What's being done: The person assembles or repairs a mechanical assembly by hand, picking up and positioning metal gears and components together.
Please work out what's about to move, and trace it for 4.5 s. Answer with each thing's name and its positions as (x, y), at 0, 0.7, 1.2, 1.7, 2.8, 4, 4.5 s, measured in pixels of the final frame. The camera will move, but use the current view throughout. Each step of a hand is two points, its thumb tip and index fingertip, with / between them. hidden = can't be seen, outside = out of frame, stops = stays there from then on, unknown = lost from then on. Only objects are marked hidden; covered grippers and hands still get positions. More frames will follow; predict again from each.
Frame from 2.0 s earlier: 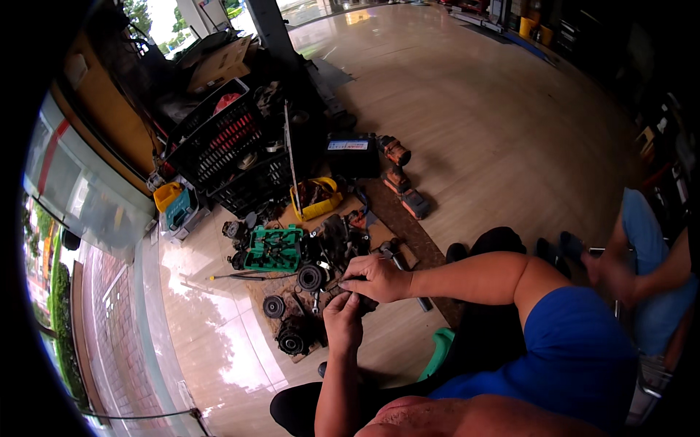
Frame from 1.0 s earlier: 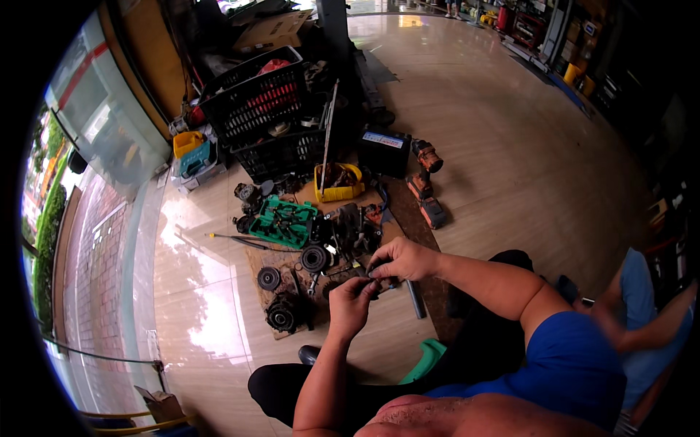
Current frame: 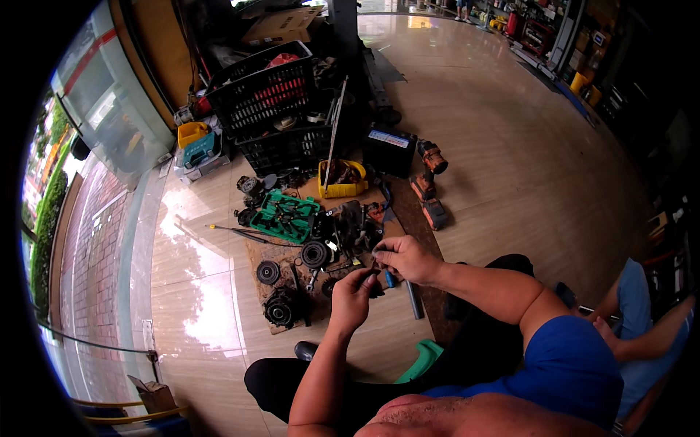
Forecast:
left hand: (374, 278)/(376, 272) (378, 282)/(379, 281) (378, 282)/(384, 279) (377, 285)/(388, 284) (376, 281)/(383, 280) (375, 280)/(372, 281) (377, 277)/(383, 280)

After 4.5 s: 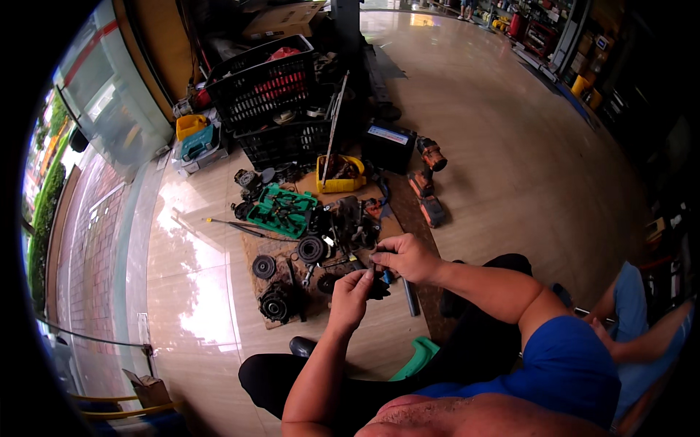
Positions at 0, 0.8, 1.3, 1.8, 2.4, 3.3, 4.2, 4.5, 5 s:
small dark mechanical part: (377, 287) (373, 281) (373, 281) (358, 274) (358, 276) (371, 287) (376, 285) (374, 283) (373, 290)
left hand: (374, 273)/(380, 276) (374, 277)/(371, 274) (371, 279)/(367, 273) (357, 269)/(354, 271) (357, 270)/(356, 269) (364, 270)/(368, 283) (367, 272)/(378, 281) (367, 271)/(373, 276) (362, 274)/(374, 285)
right hand: (372, 257)/(371, 262) (374, 262)/(377, 264) (380, 275)/(381, 273) (373, 266)/(372, 256) (368, 267)/(364, 265) (371, 268)/(368, 267) (373, 268)/(369, 266) (373, 268)/(370, 266) (373, 272)/(370, 272)

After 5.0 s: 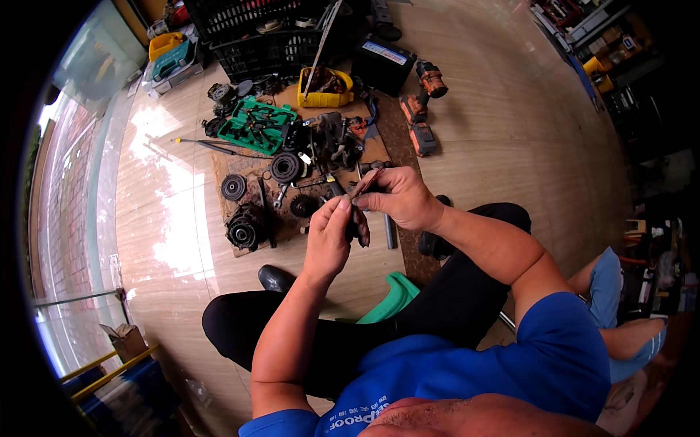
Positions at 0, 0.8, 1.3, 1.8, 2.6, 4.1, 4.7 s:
left hand: (345, 201)/(358, 216) (358, 202)/(365, 209) (349, 199)/(358, 214) (349, 197)/(353, 209) (350, 202)/(352, 203) (344, 200)/(357, 213) (352, 200)/(355, 205)

